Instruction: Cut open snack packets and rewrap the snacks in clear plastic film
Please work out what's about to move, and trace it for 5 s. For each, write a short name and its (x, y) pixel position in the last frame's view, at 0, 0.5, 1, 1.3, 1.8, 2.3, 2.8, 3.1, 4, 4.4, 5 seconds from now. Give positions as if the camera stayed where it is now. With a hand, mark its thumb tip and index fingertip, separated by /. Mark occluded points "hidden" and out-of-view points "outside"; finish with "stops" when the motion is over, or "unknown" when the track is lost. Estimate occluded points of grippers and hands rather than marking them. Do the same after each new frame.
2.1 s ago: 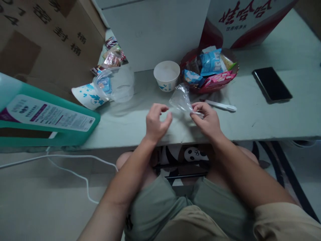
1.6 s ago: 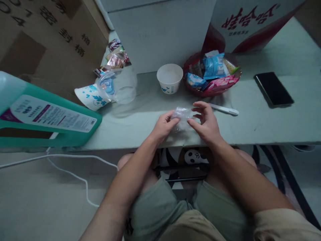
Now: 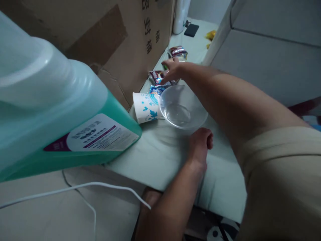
pink snack packet: (192, 77) (216, 91) (261, 115) (244, 174) (229, 157) (213, 152) (244, 170) (247, 177) (243, 176) (237, 164) (242, 169)
clear plastic film: hidden hidden (283, 122) (259, 184) (252, 170) (232, 165) (262, 180) (265, 184) (262, 186) (256, 172) (267, 178)
brown and silver snack packet: (157, 77) (166, 73) outside (305, 183) outside (290, 178) outside stops
clear plastic film: hidden hidden outside (308, 183) outside (294, 179) outside stops
white utility knife: (296, 184) (296, 184) (296, 184) (296, 184) (296, 184) (296, 184) (296, 184) (296, 184) outside (291, 190) (297, 199)
left hand: (210, 131)/(209, 138) (210, 129)/(208, 135) (218, 132)/(216, 137) (275, 175)/(256, 156) (261, 163)/(240, 146) (248, 150)/(230, 141) (274, 177)/(249, 151) (281, 190)/(264, 174) (268, 184)/(263, 175) (262, 178)/(253, 160) (273, 183)/(256, 164)

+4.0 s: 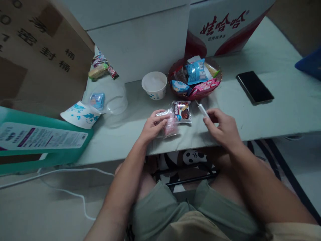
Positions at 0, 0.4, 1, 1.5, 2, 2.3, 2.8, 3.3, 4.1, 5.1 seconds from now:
pink snack packet: (170, 125) (166, 120) (167, 122) (156, 115) (159, 120) (166, 129) (165, 128) (163, 131) (161, 131) (163, 134)
clear plastic film: (169, 125) (164, 118) (165, 118) (155, 114) (158, 120) (163, 127) (162, 127) (158, 126) (157, 126) (160, 130)
white utility knife: (204, 112) (175, 117) (173, 120) (202, 112) (226, 116) stops
left hand: (168, 121)/(169, 117) (166, 120)/(160, 111) (166, 119)/(157, 113) (150, 114)/(140, 115) (154, 120)/(150, 111) (151, 120)/(147, 116) (156, 128)/(152, 115) (143, 116)/(147, 120) (143, 111)/(143, 120) (142, 110)/(139, 115)
right hand: (201, 118)/(201, 118) (172, 122)/(170, 124) (175, 125)/(176, 126) (204, 115)/(203, 114) (194, 122)/(186, 112) (182, 130)/(174, 128) (184, 133)/(176, 131) (172, 131)/(169, 132) (164, 132)/(161, 135) (175, 144)/(172, 142)

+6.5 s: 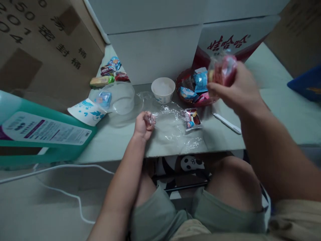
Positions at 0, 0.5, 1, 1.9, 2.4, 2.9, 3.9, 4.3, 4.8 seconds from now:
pink snack packet: (224, 70) (188, 82) (191, 85) stops
clear plastic film: (173, 126) (168, 127) (167, 125) (167, 130) (179, 131) (175, 129) (178, 140) (172, 143) (185, 128)
left hand: (149, 114)/(148, 116) (147, 114)/(146, 116) (146, 119)/(145, 118) (144, 122)/(143, 126) (144, 119)/(142, 129) (128, 123)/(140, 128) (155, 121)/(152, 125) (166, 125)/(161, 130) (148, 118)/(157, 114)
right hand: (204, 90)/(211, 76) (189, 85)/(190, 82) (186, 116)/(190, 101) (189, 124)/(192, 126) (212, 113)/(215, 104) (205, 121)/(204, 122) (206, 129)/(204, 129) (183, 150)/(177, 128) (184, 134)/(190, 134)

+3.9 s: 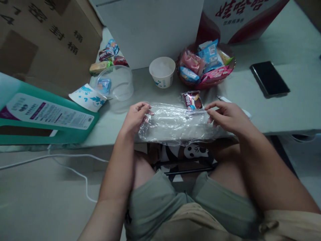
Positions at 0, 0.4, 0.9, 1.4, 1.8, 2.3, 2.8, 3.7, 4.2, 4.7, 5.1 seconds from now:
clear plastic film: (177, 124) (168, 125) (182, 110) (174, 100) (169, 108) (174, 108) (183, 121) (179, 119) (183, 105) (165, 106) (155, 62)
left hand: (152, 104)/(149, 109) (160, 106)/(157, 113) (141, 99)/(153, 97) (161, 110)/(148, 93) (165, 127)/(161, 113) (158, 117)/(159, 116) (168, 121)/(166, 113) (160, 114)/(159, 116) (160, 110)/(160, 108) (166, 107)/(162, 103) (153, 74)/(153, 71)
right hand: (206, 111)/(205, 112) (180, 133)/(175, 110) (180, 115)/(187, 116) (196, 104)/(201, 93) (184, 121)/(192, 94) (189, 117)/(186, 106) (193, 106)/(197, 108) (200, 106)/(195, 113) (191, 114)/(193, 113) (195, 104)/(186, 107) (192, 95)/(188, 101)

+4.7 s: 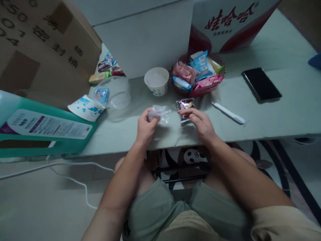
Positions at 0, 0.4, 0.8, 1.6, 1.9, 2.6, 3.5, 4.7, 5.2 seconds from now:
clear plastic film: (160, 114) (149, 74) (152, 74) (156, 74) stops
brown and silver snack packet: (186, 108) (187, 105) (189, 105) (185, 108) (172, 111) (182, 114) (169, 108) (176, 121) (187, 123)
clear plastic film: (185, 107) (187, 104) (190, 103) (186, 108) (173, 109) (182, 113) (169, 108) (176, 121) (177, 121)
white utility knife: (228, 113) (228, 113) (228, 113) (228, 113) (228, 113) (228, 113) (199, 109) (217, 111) (217, 111)
left hand: (160, 116)/(156, 112) (148, 85)/(147, 82) unknown
right hand: (186, 114)/(179, 116) (184, 105)/(181, 111) (191, 97)/(188, 103) (183, 113)/(187, 99) (186, 111)/(185, 102) (188, 116)/(184, 115) (200, 113)/(196, 114) (186, 126)/(180, 114) (201, 115)/(192, 117)

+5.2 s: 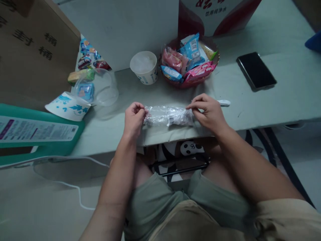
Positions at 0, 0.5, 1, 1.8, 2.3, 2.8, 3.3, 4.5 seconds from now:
brown and silver snack packet: (180, 118) (172, 117) (181, 110) (173, 121) (173, 119) (218, 72) (206, 47) (206, 47)
clear plastic film: (168, 116) (170, 117) (178, 111) (178, 127) (172, 125) (173, 125) (172, 130) (166, 120)
left hand: (145, 111)/(141, 108) (159, 116)/(161, 115) (151, 113)/(150, 105) (165, 129)/(167, 128) (157, 104)/(156, 109) (154, 100)/(154, 107) (157, 104)/(156, 110) (138, 105)/(125, 108)
right hand: (193, 108)/(185, 111) (182, 118)/(178, 120) (211, 104)/(203, 98) (186, 122)/(182, 122) (180, 121)/(169, 113) (213, 78)/(213, 55) (212, 30)/(215, 35) (198, 104)/(195, 79)

